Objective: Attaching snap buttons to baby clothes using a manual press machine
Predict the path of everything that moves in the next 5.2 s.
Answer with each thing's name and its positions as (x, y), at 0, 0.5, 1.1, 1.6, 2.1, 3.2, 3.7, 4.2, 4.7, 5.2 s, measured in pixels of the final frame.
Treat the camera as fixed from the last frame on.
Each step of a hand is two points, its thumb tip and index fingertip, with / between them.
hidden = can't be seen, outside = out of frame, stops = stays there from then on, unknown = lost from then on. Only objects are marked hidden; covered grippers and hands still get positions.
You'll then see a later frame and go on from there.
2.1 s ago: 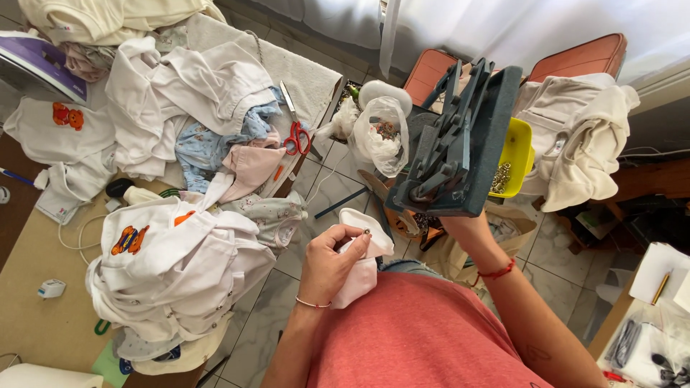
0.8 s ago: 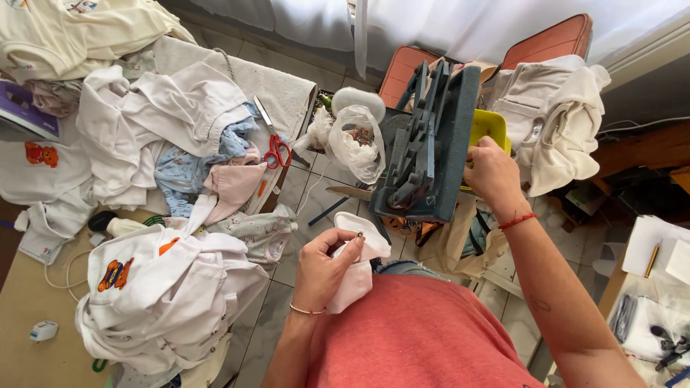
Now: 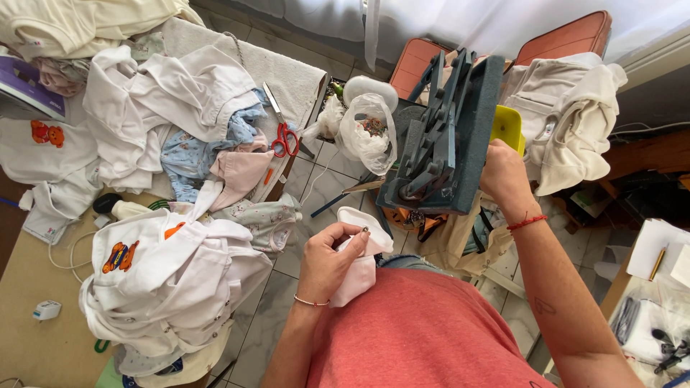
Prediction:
white baby garment with orange teddy bear print: (358, 258) (360, 259) (358, 259) (357, 260) (352, 260) (99, 311) (87, 294) (111, 298) (114, 287) (117, 286)
left hand: (366, 235)/(368, 234) (369, 236)/(369, 234) (367, 237)/(367, 235) (364, 237)/(365, 235) (358, 236)/(359, 235) (7, 343)/(14, 316) (109, 301)/(109, 290) (52, 278)/(63, 284) (84, 276)/(70, 276) (146, 282)/(116, 267)
right hand: (473, 165)/(478, 164) (472, 168)/(477, 165) (470, 165)/(479, 163) (420, 195)/(424, 194) (396, 208)/(405, 209) (118, 371)/(118, 363) (132, 291)/(128, 272) (124, 276)/(130, 274) (143, 244)/(146, 236) (150, 224)/(157, 220)

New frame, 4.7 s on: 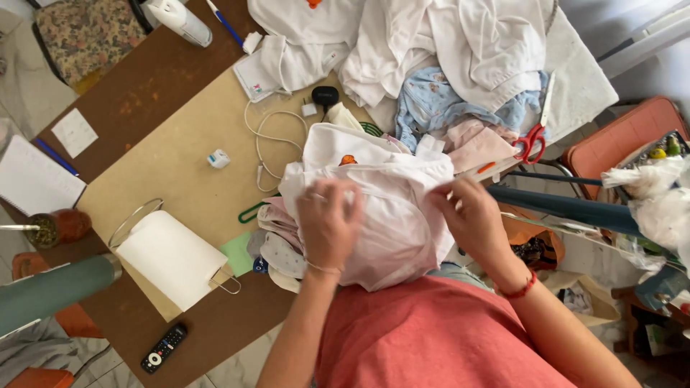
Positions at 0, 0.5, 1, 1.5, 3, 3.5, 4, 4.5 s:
left hand: (359, 195)/(353, 189) (426, 243)/(415, 216) (432, 257)/(417, 213) (384, 186)/(386, 166) (321, 160)/(316, 164) (387, 210)/(386, 208) (418, 228)/(408, 212) (424, 232)/(415, 210)
right hand: (429, 200)/(433, 192) (449, 185)/(447, 181) (449, 190)/(447, 189) (415, 210)/(429, 194) (370, 266)/(354, 227) (427, 214)/(422, 204) (426, 209)/(437, 207) (433, 213)/(440, 213)

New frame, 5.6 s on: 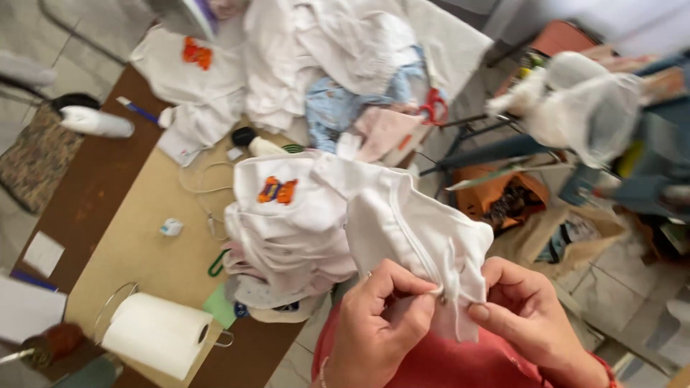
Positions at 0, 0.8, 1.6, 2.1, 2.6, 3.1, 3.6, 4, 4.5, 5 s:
white baby garment with orange teddy bear print: (418, 253) (588, 242) (579, 220) (576, 198) (572, 206) (581, 221) (548, 251) (570, 238) (565, 241) (572, 239)
left hand: (428, 299)/(430, 296) (601, 222)/(589, 220) (599, 198)/(585, 200) (593, 194)/(581, 197) (591, 194)/(579, 194) (606, 251)/(593, 247) (569, 263)/(560, 262) (573, 256)/(561, 252) (583, 255)/(573, 252) (581, 252)/(570, 250)
right hand: (472, 306)/(481, 308) (597, 217)/(592, 226) (593, 202)/(595, 197) (605, 197)/(604, 199) (604, 200)/(597, 199) (689, 202)/outside outside (671, 176)/(683, 184) (619, 213)/(601, 196) (681, 180)/(683, 184)

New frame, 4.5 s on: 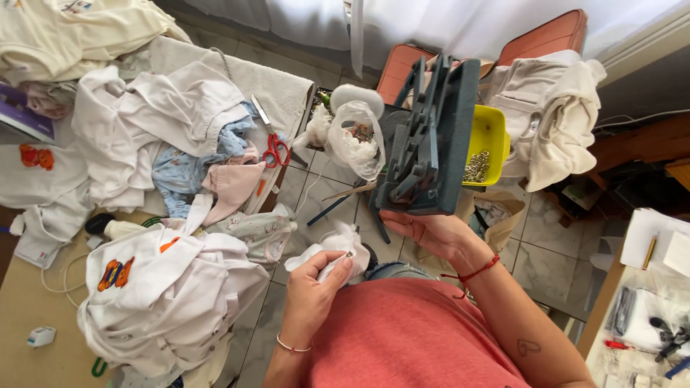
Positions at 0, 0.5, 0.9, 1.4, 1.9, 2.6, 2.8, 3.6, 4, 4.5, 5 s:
white baby garment with orange teddy bear print: (336, 251) (346, 247) (338, 243) (331, 255) (308, 266) outside outside (113, 312) (104, 328) (121, 324) (143, 316)
left hand: (349, 261)/(350, 259) (351, 258)/(350, 257) (348, 255)/(349, 257) (341, 259)/(343, 254) (323, 289)/(322, 285) outside outside (159, 320)/(155, 308) outside (155, 372)/(153, 367) (60, 335)/(109, 338)
right hand: (400, 210)/(389, 198) (461, 165)/(465, 168) (459, 168)/(467, 167) (410, 193)/(410, 200) (388, 236)/(387, 240) (137, 308)/(129, 305) (85, 269)/(68, 258) (160, 282)/(186, 270) (122, 268)/(104, 248) (141, 245)/(156, 242) (147, 259)/(159, 248)

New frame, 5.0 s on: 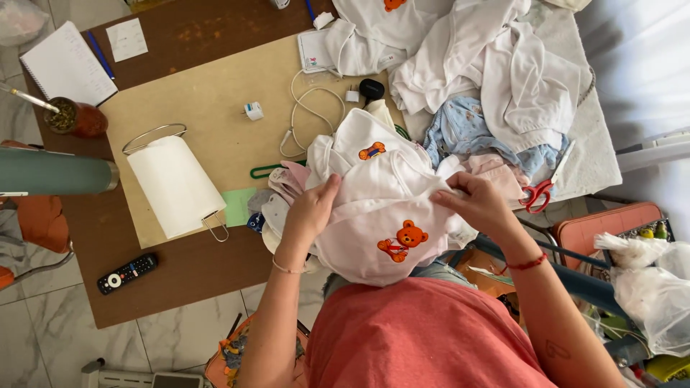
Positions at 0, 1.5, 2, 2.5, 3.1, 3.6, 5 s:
white baby garment with orange teddy bear print: (386, 226) (384, 222) (394, 217) (377, 224) (374, 228) (375, 229) (397, 211)
left hand: (341, 179)/(339, 203) (359, 206)/(341, 187) (345, 182)/(334, 182) (345, 165)/(349, 177) (355, 178)/(350, 176) (336, 158)/(338, 164) (347, 177)/(339, 173)
right hand: (436, 196)/(444, 194) (437, 191)/(448, 172) (458, 177)/(463, 184) (355, 198)/(353, 194) (357, 186)/(357, 181) (354, 183)/(354, 177) (459, 176)/(461, 179)

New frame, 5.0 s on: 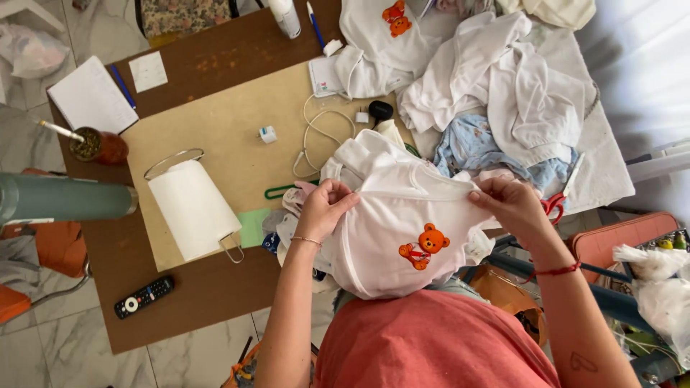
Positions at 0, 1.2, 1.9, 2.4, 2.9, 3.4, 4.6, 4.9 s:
white baby garment with orange teddy bear print: (408, 228) (461, 295) outside outside outside outside outside outside
left hand: (358, 197)/(350, 193) (488, 274)/(497, 266) outside outside outside/(663, 384) outside/(662, 380) outside/(668, 384) (626, 373)/(619, 363)
right hand: (467, 193)/(470, 196) (479, 282)/(474, 273) outside outside outside outside outside outside

